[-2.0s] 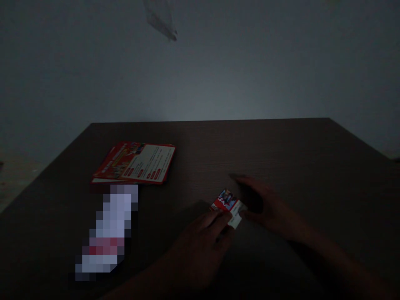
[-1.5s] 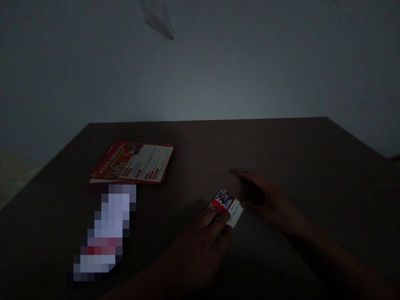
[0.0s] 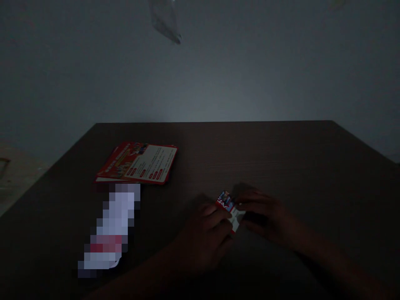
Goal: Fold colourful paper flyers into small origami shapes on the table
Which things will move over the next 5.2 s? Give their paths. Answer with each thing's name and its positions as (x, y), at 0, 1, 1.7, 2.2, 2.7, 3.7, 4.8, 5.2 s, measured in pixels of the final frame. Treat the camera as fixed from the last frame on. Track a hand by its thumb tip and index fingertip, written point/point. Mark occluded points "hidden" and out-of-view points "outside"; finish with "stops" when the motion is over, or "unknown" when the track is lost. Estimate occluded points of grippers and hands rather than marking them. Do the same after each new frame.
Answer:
left hand: (232, 241)/(236, 233) (226, 227)/(231, 220) (214, 215)/(218, 212) (214, 207)/(215, 207) (215, 204)/(213, 209) (216, 206)/(212, 210) (216, 209)/(225, 197) (224, 210)/(226, 198)
right hand: (243, 223)/(234, 213) (244, 223)/(232, 216) (244, 218)/(236, 214) (242, 209)/(237, 208) (238, 205)/(237, 209) (237, 203)/(236, 205) (233, 206)/(230, 202) (232, 209)/(232, 204)

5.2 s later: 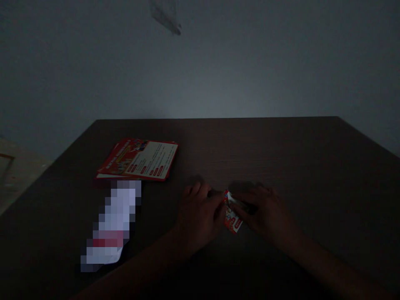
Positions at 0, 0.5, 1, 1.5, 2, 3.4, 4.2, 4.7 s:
left hand: (226, 207)/(228, 195) (227, 208)/(224, 200) (215, 207)/(226, 196) (213, 218)/(233, 200) (226, 232)/(236, 212) (230, 235)/(236, 214) (238, 237)/(237, 215) (236, 232)/(236, 211)
right hand: (234, 206)/(233, 201) (235, 206)/(232, 200) (236, 206)/(232, 198) (236, 206)/(232, 200) (238, 205)/(231, 199) (248, 205)/(244, 199) (255, 206)/(249, 202) (251, 204)/(242, 201)

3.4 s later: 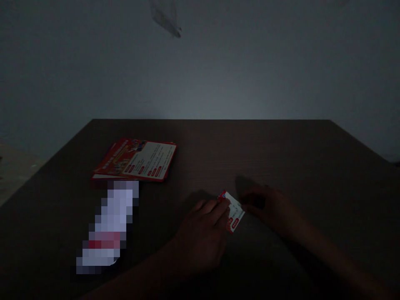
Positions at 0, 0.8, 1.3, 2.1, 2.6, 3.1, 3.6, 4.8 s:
folded red and white paper flyer: (231, 211) (233, 210) (233, 207) (232, 202) (229, 194) (230, 193) (235, 193) (240, 195)
left hand: (228, 234)/(234, 214) (236, 236)/(235, 215) (234, 231)/(234, 211) (233, 232)/(236, 207) (238, 245)/(242, 215) (245, 247)/(236, 207) (244, 250)/(239, 209) (243, 259)/(240, 201)
right hand: (246, 205)/(241, 199) (252, 206)/(246, 203) (248, 204)/(240, 201) (250, 202)/(241, 199) (250, 201)/(239, 196) (250, 202)/(239, 196) (247, 199)/(240, 185) (252, 194)/(248, 192)

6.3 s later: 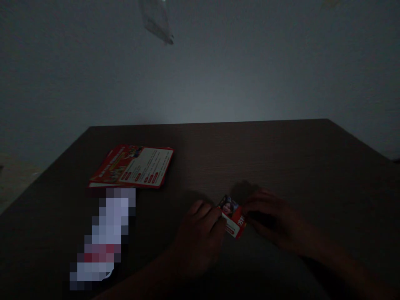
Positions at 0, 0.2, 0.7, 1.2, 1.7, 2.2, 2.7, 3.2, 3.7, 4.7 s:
folded red and white paper flyer: (232, 216) (231, 214) (229, 212) (226, 209) (226, 208) (227, 209) (227, 210) stops
left hand: (226, 229)/(228, 226) (224, 229)/(225, 226) (219, 225)/(221, 224) (215, 221)/(215, 223) (214, 216)/(214, 219) (215, 212)/(213, 216) stops
right hand: (250, 220)/(241, 217) (248, 228)/(236, 220) (245, 223)/(233, 219) (245, 222)/(233, 219) (243, 216)/(236, 216) (241, 213)/(240, 215) (240, 211)/(239, 214) (241, 213)/(238, 213) (240, 214)/(230, 210) (236, 215)/(228, 208)

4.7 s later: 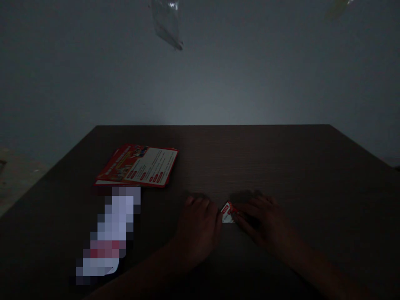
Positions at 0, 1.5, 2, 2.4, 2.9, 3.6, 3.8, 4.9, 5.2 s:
folded red and white paper flyer: (228, 213) (229, 213) (228, 213) (229, 213) (230, 212) (231, 212) (233, 212) (239, 225) (240, 227)
left hand: (219, 213)/(217, 216) (225, 234)/(229, 227) (225, 233)/(227, 229) (226, 232)/(228, 229) (226, 231)/(229, 227) (227, 225)/(231, 211) (227, 223)/(232, 213) (234, 228)/(235, 232) (234, 229)/(236, 233)
right hand: (238, 216)/(230, 209) (238, 217)/(232, 210) (239, 217)/(231, 209) (240, 217)/(231, 209) (243, 218)/(236, 212) (242, 214)/(240, 213) (240, 213)/(240, 209) (245, 228)/(244, 231) (246, 232)/(245, 235)

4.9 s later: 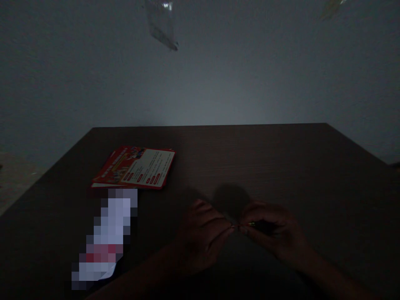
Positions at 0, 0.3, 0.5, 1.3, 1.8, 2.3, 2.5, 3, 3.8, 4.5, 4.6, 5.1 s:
folded red and white paper flyer: (236, 226) (237, 228) (236, 227) (227, 228) (228, 234) (229, 240) (228, 239) (227, 240) (228, 244) (230, 239) (229, 233) (229, 214)
left hand: (231, 230)/(232, 233) (231, 230)/(233, 234) (231, 230)/(232, 233) (232, 233)/(233, 230) (235, 238)/(238, 234) (236, 240)/(237, 241) (236, 238)/(235, 243) (235, 238)/(232, 245) (236, 239)/(230, 251) (235, 237)/(236, 241) (232, 233)/(238, 232) (230, 223)/(232, 225)
right hand: (242, 229)/(241, 232) (243, 233)/(242, 236) (242, 233)/(241, 234) (245, 233)/(244, 233) (244, 237)/(238, 238) (242, 242)/(235, 243) (241, 242)/(236, 242) (238, 243)/(231, 242) (237, 249)/(230, 248) (237, 250)/(231, 236) (240, 241)/(236, 231) (243, 220)/(241, 222)

